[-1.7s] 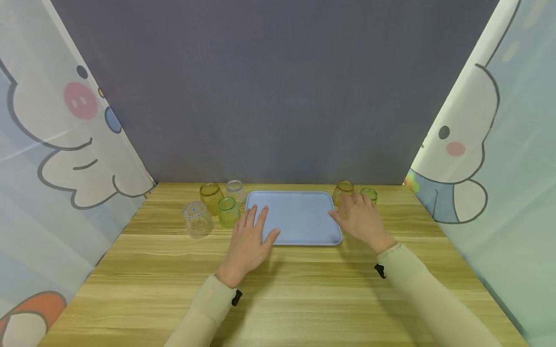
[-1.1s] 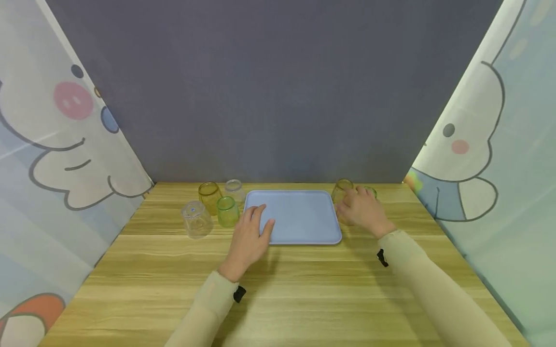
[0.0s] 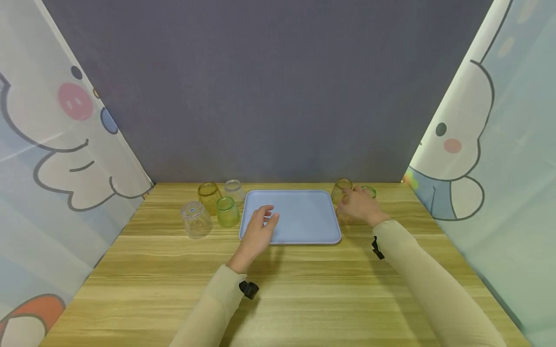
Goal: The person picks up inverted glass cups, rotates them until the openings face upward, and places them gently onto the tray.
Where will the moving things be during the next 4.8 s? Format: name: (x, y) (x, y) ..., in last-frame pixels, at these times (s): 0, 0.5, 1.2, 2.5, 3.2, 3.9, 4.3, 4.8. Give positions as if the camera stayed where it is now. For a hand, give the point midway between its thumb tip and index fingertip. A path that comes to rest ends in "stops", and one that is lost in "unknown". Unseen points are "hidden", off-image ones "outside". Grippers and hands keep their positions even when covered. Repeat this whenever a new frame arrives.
pink glass cup: (347, 215) (346, 213) (348, 212) (342, 213) (332, 212) (323, 210) (319, 212) (314, 213)
right hand: (341, 205) (343, 201) (349, 200) (352, 204) (345, 204) (336, 205) (331, 208) (326, 208)

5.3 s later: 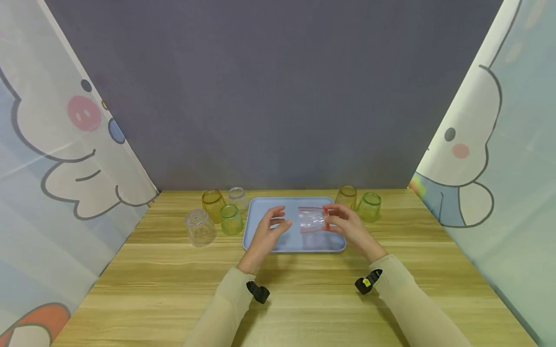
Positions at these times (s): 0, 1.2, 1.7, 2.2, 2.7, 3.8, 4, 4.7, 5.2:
pink glass cup: (314, 220) (304, 223) (300, 225) (298, 225) (296, 224) (294, 224) (294, 224) (289, 227) (283, 228)
right hand: (325, 215) (316, 218) (313, 220) (311, 220) (309, 219) (308, 219) (310, 219) (317, 217) (321, 212)

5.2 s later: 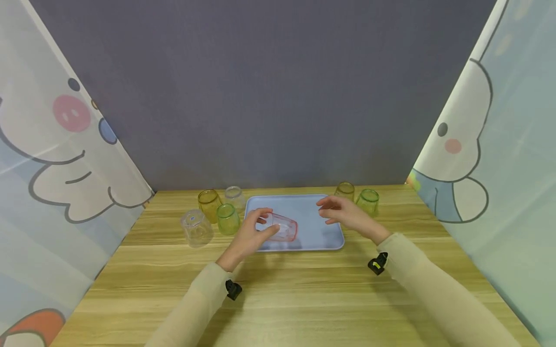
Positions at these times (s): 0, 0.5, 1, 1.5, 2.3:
pink glass cup: (281, 227) (279, 226) (275, 223) (269, 215) (266, 210)
left hand: (276, 221) (275, 221) (274, 219) (268, 211) (267, 207)
right hand: (319, 211) (324, 212) (335, 209) (342, 205) (352, 198)

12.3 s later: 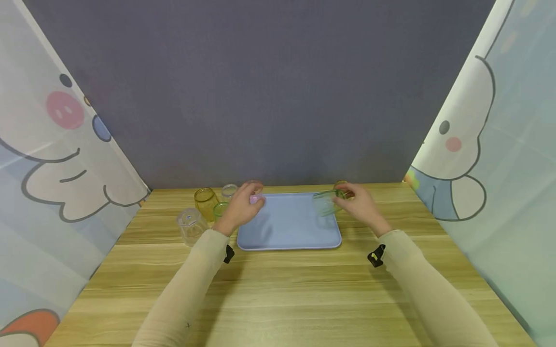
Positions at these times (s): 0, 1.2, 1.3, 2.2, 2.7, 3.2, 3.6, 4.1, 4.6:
green glass cup: (328, 202) (315, 200) (314, 200) (306, 203) (303, 203) (299, 204) (296, 205) stops
left hand: (262, 193) (271, 194) (271, 194) (275, 196) (277, 197) (279, 198) stops
right hand: (335, 195) (327, 194) (326, 194) (318, 196) (315, 196) (310, 197) (307, 198) (305, 199) (303, 200)

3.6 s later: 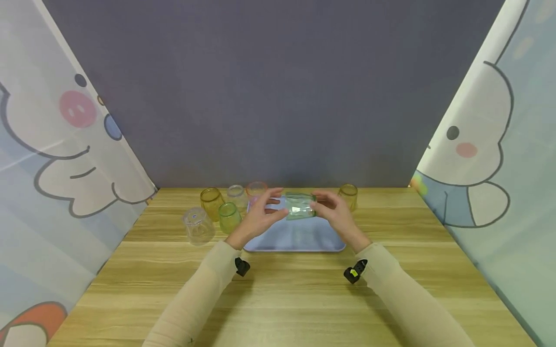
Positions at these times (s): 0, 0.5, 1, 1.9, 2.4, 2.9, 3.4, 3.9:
green glass cup: (301, 206) (298, 206) (297, 207) (294, 207) (292, 208) stops

